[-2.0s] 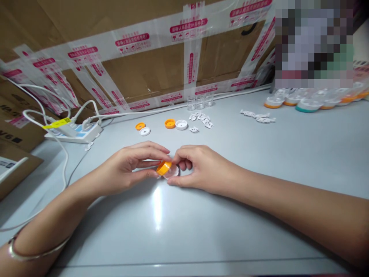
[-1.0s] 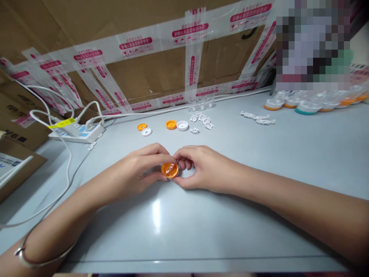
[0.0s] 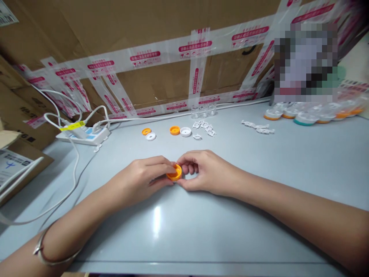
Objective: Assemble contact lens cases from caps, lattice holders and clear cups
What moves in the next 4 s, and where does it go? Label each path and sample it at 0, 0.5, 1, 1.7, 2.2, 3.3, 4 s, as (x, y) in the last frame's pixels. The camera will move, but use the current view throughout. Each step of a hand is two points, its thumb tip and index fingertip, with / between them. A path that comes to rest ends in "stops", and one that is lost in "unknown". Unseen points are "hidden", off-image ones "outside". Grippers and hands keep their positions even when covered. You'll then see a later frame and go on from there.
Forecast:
orange cap: (175, 172) (173, 170) (169, 166) (163, 158) (163, 157) (161, 167) (141, 176)
white round cap base: (175, 178) (175, 177) (174, 169) (172, 156) (173, 156) (168, 173) (155, 179)
left hand: (170, 180)/(180, 179) (171, 178)/(176, 177) (171, 175)/(172, 174) (167, 166)/(173, 151) (168, 168)/(172, 150) (167, 173)/(176, 163) (158, 162)/(161, 145)
right hand: (181, 183)/(176, 174) (178, 181)/(174, 171) (173, 177)/(171, 167) (172, 158)/(171, 148) (175, 157)/(171, 154) (220, 115)/(221, 118) (231, 105)/(226, 103)

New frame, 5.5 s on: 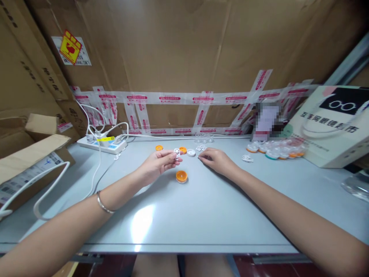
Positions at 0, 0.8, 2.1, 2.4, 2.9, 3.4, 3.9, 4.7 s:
white lens holder stem: (177, 154) (185, 164) (188, 172) (188, 173) (189, 176) (190, 176) (190, 178) (188, 171)
white lattice basket: (199, 157) (189, 166) (190, 172) (190, 174) (191, 177) (192, 177) (192, 179) (190, 173)
left hand: (179, 155)/(182, 154) (185, 165)/(184, 168) (188, 170)/(187, 175) (190, 173)/(185, 174) (190, 175)/(185, 177) (192, 178)/(188, 177) (191, 180)/(188, 182) (184, 170)/(187, 171)
right hand: (200, 159)/(199, 160) (188, 169)/(185, 163) (191, 177)/(186, 172) (189, 177)/(190, 175) (188, 183)/(192, 177) (189, 182)/(194, 177) (190, 180)/(196, 176) (189, 168)/(190, 167)

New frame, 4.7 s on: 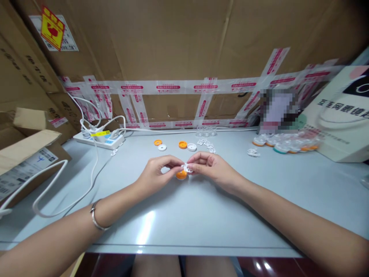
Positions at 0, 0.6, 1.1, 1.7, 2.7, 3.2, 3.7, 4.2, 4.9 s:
orange cap: (182, 175) (182, 175) (182, 175) (182, 175) (182, 175) (182, 175) (182, 175) (188, 166) (185, 163)
white lens holder stem: (186, 168) (184, 161) (184, 162) (184, 162) (188, 162) (188, 163) (190, 165) (186, 158) (185, 159)
white lattice basket: (189, 169) (187, 161) (188, 162) (187, 163) (190, 162) hidden hidden hidden hidden
white lattice basket: (212, 151) (211, 148) (208, 149) (200, 154) (197, 154) (192, 160) (193, 163) hidden hidden
left hand: (182, 167)/(185, 168) (180, 162)/(181, 161) (181, 163)/(181, 162) (181, 163)/(181, 164) (184, 162)/(182, 164) (183, 165)/(183, 165) (184, 167)/(186, 168) (190, 176)/(185, 161) (188, 168)/(185, 162)
right hand: (187, 165)/(189, 163) (208, 150)/(214, 150) (207, 149)/(206, 146) (199, 155)/(198, 154) (194, 162)/(194, 154) (191, 167)/(189, 161) (188, 170)/(193, 162) (193, 158)/(186, 159) (186, 159)/(186, 158)

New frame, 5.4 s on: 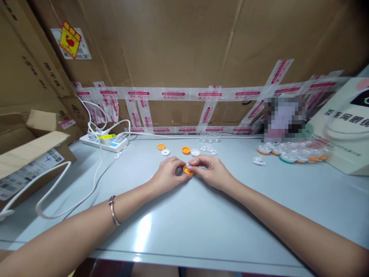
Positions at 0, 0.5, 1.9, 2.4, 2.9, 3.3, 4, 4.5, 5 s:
orange cap: (189, 170) (190, 173) (190, 176) (188, 168) (188, 165) (187, 165) (183, 166) (192, 171) (194, 176)
white lens holder stem: (189, 165) (190, 169) (191, 172) (189, 163) (190, 156) (189, 156) (189, 161) (194, 162) (196, 169)
clear plastic cup: hidden hidden (195, 155) (193, 156) (191, 154) (190, 154) (191, 160) (194, 161) (197, 165)
left hand: (191, 175)/(189, 170) (193, 179)/(190, 171) (193, 184)/(192, 175) (191, 177)/(192, 170) (194, 171)/(198, 164) (193, 172)/(198, 165) (192, 170)/(192, 168) (192, 173)/(199, 174) (198, 180)/(203, 180)
right hand: (188, 168)/(190, 170) (197, 158)/(196, 148) (195, 158)/(198, 146) (193, 162)/(194, 152) (193, 161)/(191, 149) (191, 163)/(188, 150) (186, 165)/(192, 160) (196, 161)/(195, 156) (195, 162)/(191, 161)

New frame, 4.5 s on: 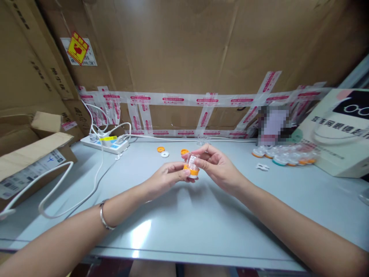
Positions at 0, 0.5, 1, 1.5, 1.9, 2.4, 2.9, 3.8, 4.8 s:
orange cap: (191, 171) (193, 175) (191, 184) (192, 183) (192, 187) (191, 172) (191, 174) (188, 183) (186, 171)
white round cap base: (192, 177) (193, 181) (189, 190) (191, 189) (190, 192) (192, 179) (190, 179) (188, 187) (181, 172)
white lens holder stem: (193, 162) (194, 169) (196, 177) (196, 174) (197, 179) (194, 164) (192, 165) (189, 173) (194, 171)
clear plastic cup: (193, 161) (195, 165) (197, 175) (197, 173) (199, 178) (194, 162) (192, 164) (189, 171) (196, 171)
left hand: (191, 172)/(198, 173) (197, 178)/(201, 179) (187, 181)/(199, 189) (193, 183)/(199, 191) (191, 185)/(198, 192) (197, 175)/(198, 176) (195, 183)/(190, 158) (191, 192)/(191, 171) (187, 174)/(188, 169)
right hand: (195, 161)/(194, 156) (194, 162)/(190, 162) (203, 173)/(191, 169) (196, 174)/(192, 176) (197, 183)/(191, 181) (191, 172)/(190, 156) (194, 179)/(187, 158) (191, 190)/(183, 166) (193, 171)/(193, 171)

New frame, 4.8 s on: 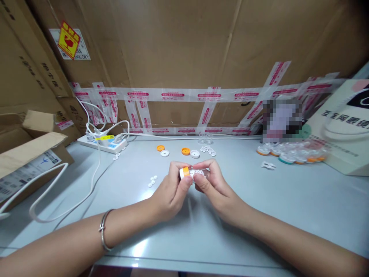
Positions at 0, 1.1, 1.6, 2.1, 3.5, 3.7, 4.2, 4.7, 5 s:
orange cap: (186, 172) (187, 168) (188, 173) (189, 174) (194, 169) (217, 147) (277, 159) (272, 158) hidden
white round cap base: (182, 174) hidden (189, 179) (190, 180) hidden hidden hidden hidden hidden
white lens holder stem: (196, 173) (187, 160) (187, 164) (187, 165) (197, 164) (224, 145) hidden hidden hidden
clear plastic cup: (198, 173) (188, 158) (187, 162) (187, 163) (198, 163) (225, 145) (278, 151) hidden hidden
white lens holder stem: (269, 166) (269, 166) (269, 166) (269, 166) (269, 166) (269, 166) (269, 166) (269, 166) (260, 164)
left hand: (188, 177)/(189, 170) (192, 169)/(188, 161) (189, 168)/(195, 157) (189, 166)/(197, 155) (187, 171)/(195, 157) (184, 169)/(194, 162) (182, 169)/(193, 170) (162, 146)/(170, 146) (141, 139)/(146, 139)
right hand: (195, 173)/(195, 173) (191, 164)/(183, 164) (193, 170)/(187, 171) (192, 168)/(186, 175) (193, 170)/(191, 166) (217, 147)/(218, 145) (272, 156)/(276, 153) (271, 165)/(268, 157) (260, 165)/(256, 164)

